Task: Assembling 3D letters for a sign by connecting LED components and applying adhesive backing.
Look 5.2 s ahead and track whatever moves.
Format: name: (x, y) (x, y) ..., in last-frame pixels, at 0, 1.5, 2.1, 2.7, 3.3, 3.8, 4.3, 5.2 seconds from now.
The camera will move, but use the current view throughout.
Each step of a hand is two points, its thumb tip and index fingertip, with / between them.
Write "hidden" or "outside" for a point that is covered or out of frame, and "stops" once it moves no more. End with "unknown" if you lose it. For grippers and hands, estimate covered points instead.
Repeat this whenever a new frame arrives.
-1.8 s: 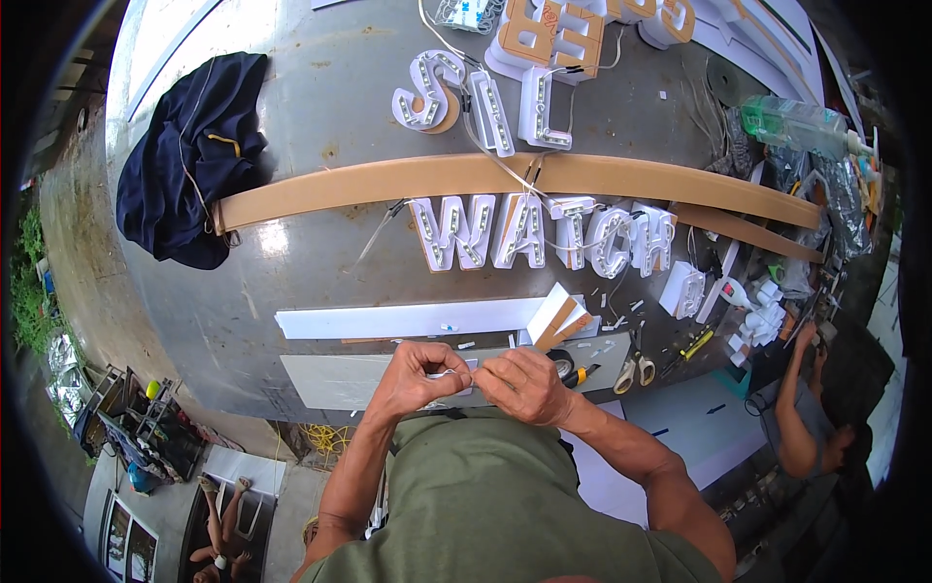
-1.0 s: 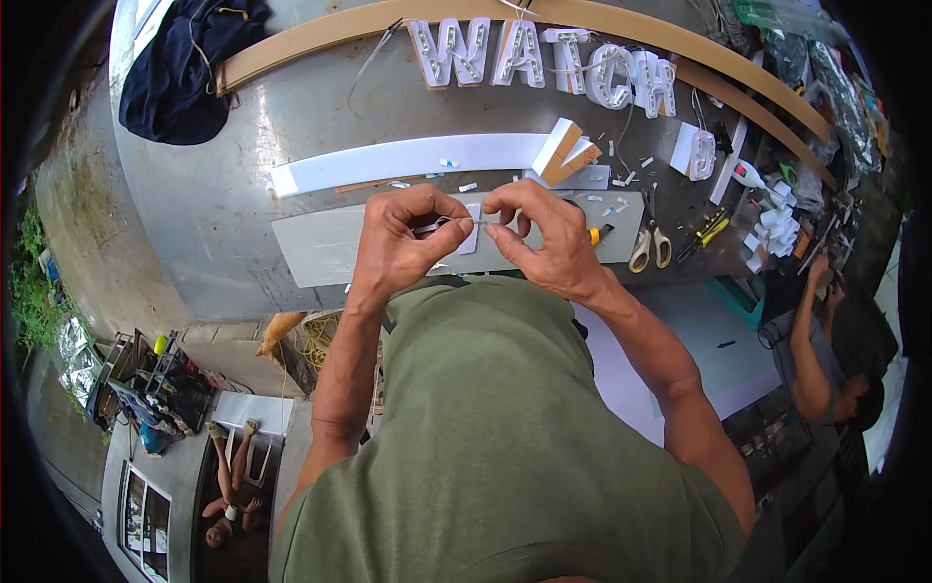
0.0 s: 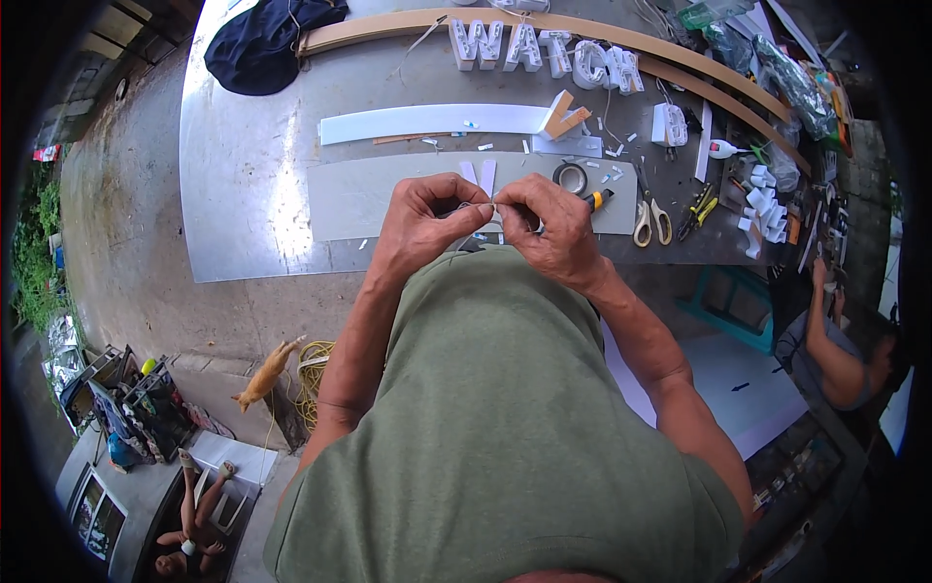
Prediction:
thin wire string with LED modules: (481, 207) (492, 231) (489, 229) (484, 207) (476, 203) (471, 223) (474, 224) (463, 211)
left hand: (487, 212)/(486, 208) (496, 238)/(499, 227) (494, 236)/(495, 227) (482, 201)/(486, 199) (466, 193)/(469, 164) (461, 209)/(449, 169) (444, 205)/(446, 180) (450, 200)/(458, 195)
right hand: (508, 211)/(508, 202) (512, 231)/(505, 219) (509, 227)/(503, 217) (497, 215)/(495, 202) (498, 207)/(511, 177) (534, 186)/(524, 173) (479, 232)/(480, 209) (510, 209)/(496, 209)

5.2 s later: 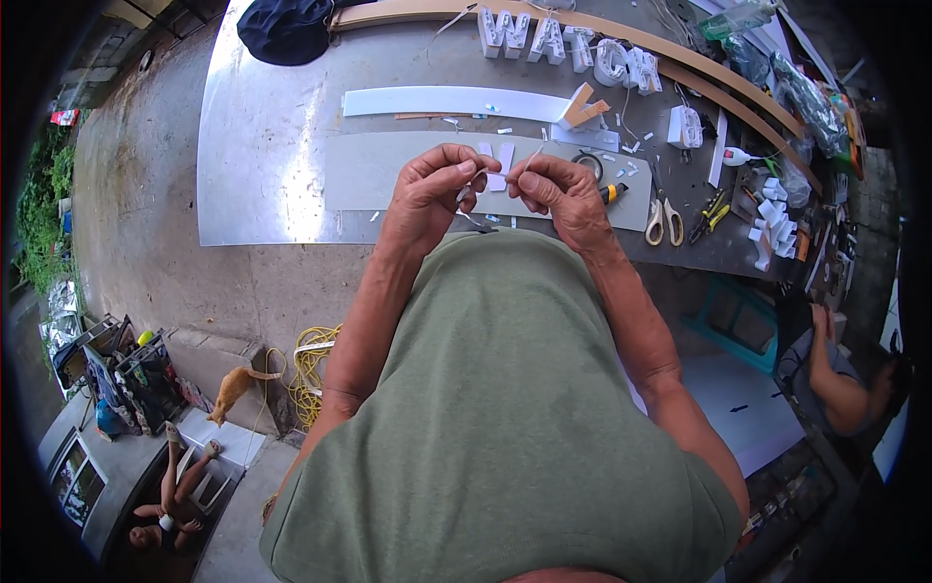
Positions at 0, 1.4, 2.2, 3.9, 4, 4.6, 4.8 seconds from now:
thin wire string with LED modules: (481, 178) (496, 184) (501, 202) (512, 197) (512, 197) (516, 204) (509, 202)
left hand: (468, 165)/(477, 162) (504, 185)/(501, 183) (506, 199)/(504, 199) (495, 184)/(531, 133) (495, 185)/(530, 133) (509, 199)/(531, 147) (511, 203)/(527, 156)
right hand: (527, 180)/(513, 181) (512, 189)/(515, 167) (522, 202)/(518, 189) (532, 200)/(527, 191) (531, 200)/(527, 191) (529, 209)/(531, 201) (524, 208)/(531, 200)

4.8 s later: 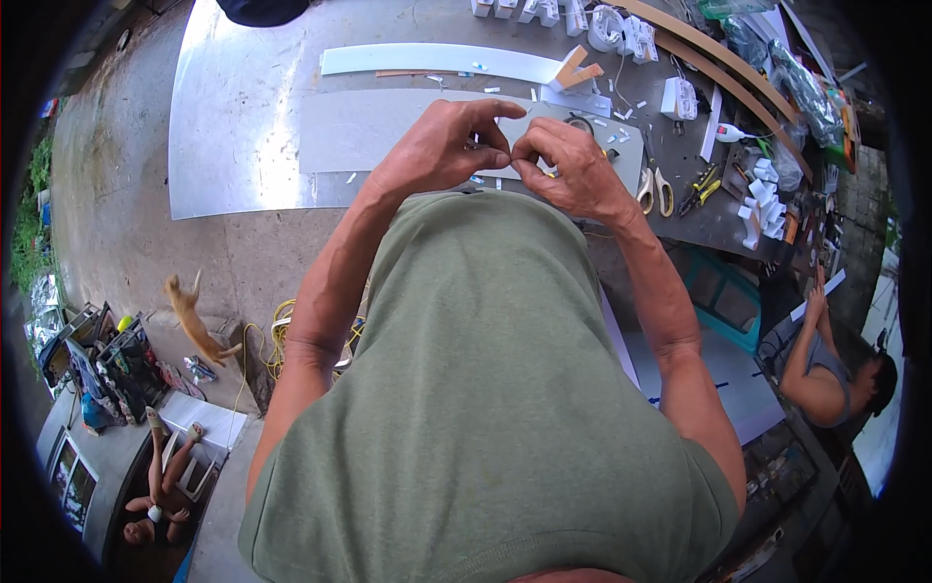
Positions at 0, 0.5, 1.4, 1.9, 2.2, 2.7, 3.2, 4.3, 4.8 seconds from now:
thin wire string with LED modules: (502, 160) (523, 155) (500, 156) (511, 153) (493, 152) (497, 155) (515, 150) (496, 146) (498, 147)
left hand: (505, 161)/(523, 113) (510, 161)/(515, 148) (503, 164)/(501, 156) (504, 154)/(506, 142) (494, 152)/(494, 150) (503, 156)/(500, 158) (513, 147)/(514, 138) (506, 151)/(503, 145) (508, 156)/(503, 153)
right hand: (519, 168)/(527, 159) (537, 156)/(539, 149) (519, 158)/(519, 155) (517, 151)/(513, 157) (522, 151)/(518, 136) (522, 166)/(521, 149) (527, 149)/(523, 150) (522, 159)/(516, 156) (523, 162)/(528, 153)

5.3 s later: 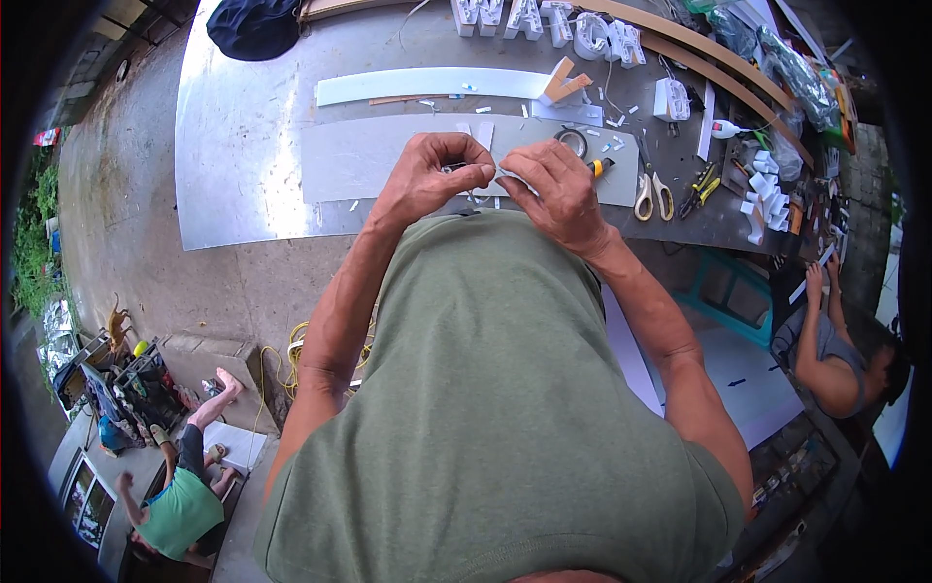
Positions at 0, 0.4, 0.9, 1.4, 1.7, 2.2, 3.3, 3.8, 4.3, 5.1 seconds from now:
right hand: (506, 182)/(512, 165) (505, 182)/(509, 170) (504, 182)/(506, 167) (508, 179)/(513, 155) (513, 179)/(507, 166) (515, 173)/(505, 178) (508, 173)/(512, 157) (508, 173)/(507, 163) (512, 171)/(511, 163) (511, 161)/(503, 152)

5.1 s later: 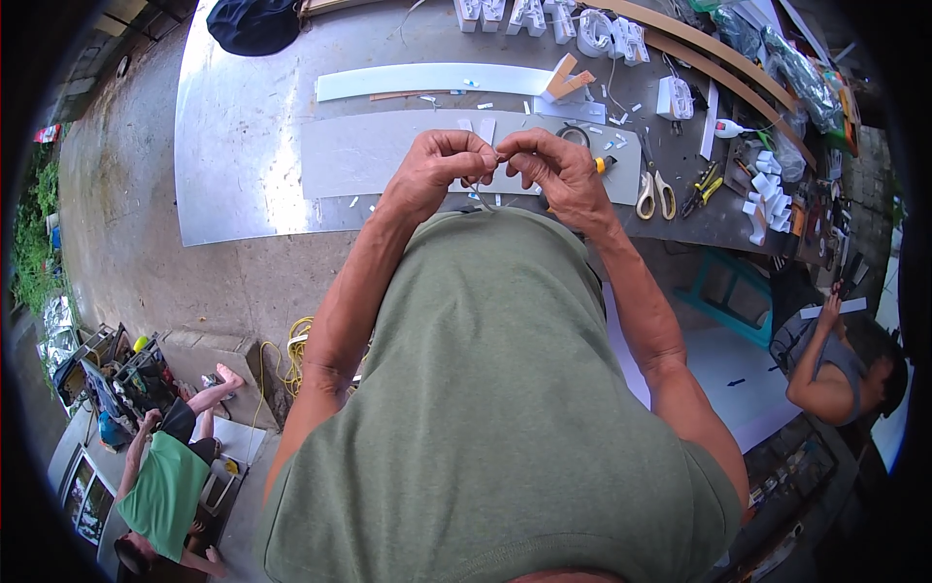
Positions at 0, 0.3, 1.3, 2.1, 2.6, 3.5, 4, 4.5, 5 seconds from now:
left hand: (485, 164)/(492, 164) (488, 170)/(492, 170) (499, 173)/(497, 170) (500, 164)/(499, 164) (494, 157)/(494, 155) (472, 157)/(474, 158) (465, 166)/(465, 164) stops
right hand: (513, 158)/(505, 149) (511, 165)/(500, 159) (510, 163)/(509, 157) (510, 158)/(510, 149) (505, 163)/(502, 149) (492, 164)/(490, 148) (482, 170)/(478, 158) stops

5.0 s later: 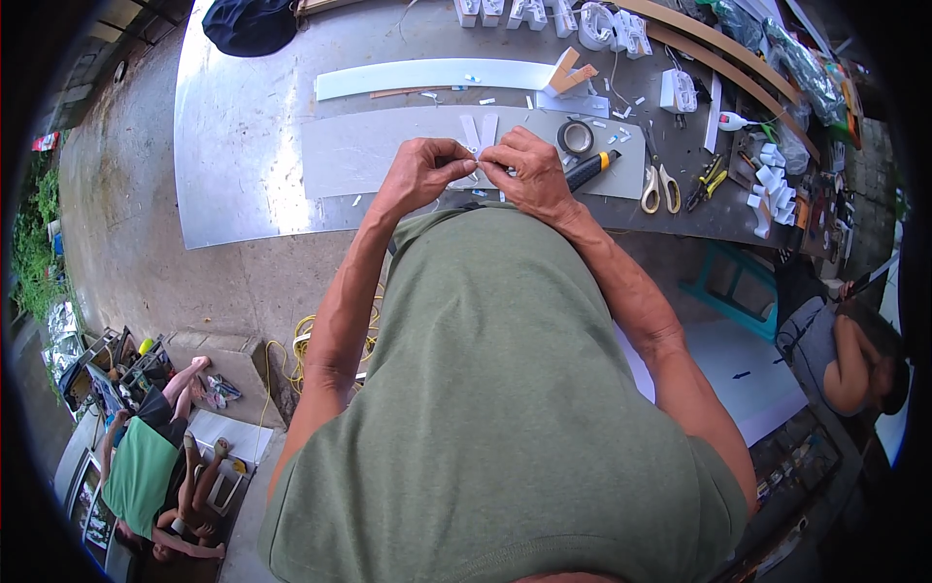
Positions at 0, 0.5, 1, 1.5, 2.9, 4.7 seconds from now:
thin wire string with LED modules: (475, 166) (462, 159) (493, 176) stops
black electrical tape roll: (575, 137) (575, 136) (571, 135) (544, 123) (511, 161) (488, 129)
scissors with cream handles: (660, 181) (660, 181) (660, 181) (660, 181) (660, 181) (637, 195)
left hand: (473, 166)/(468, 165) (454, 146)/(448, 137) (529, 119)/(546, 113) (535, 154)/(527, 131) (537, 196)/(503, 188) (505, 169)/(510, 54)
right hand: (485, 165)/(485, 158) (556, 141)/(571, 130) (596, 144)/(587, 109) (552, 137)/(557, 121) (573, 136)/(576, 142) (640, 221)/(625, 188)

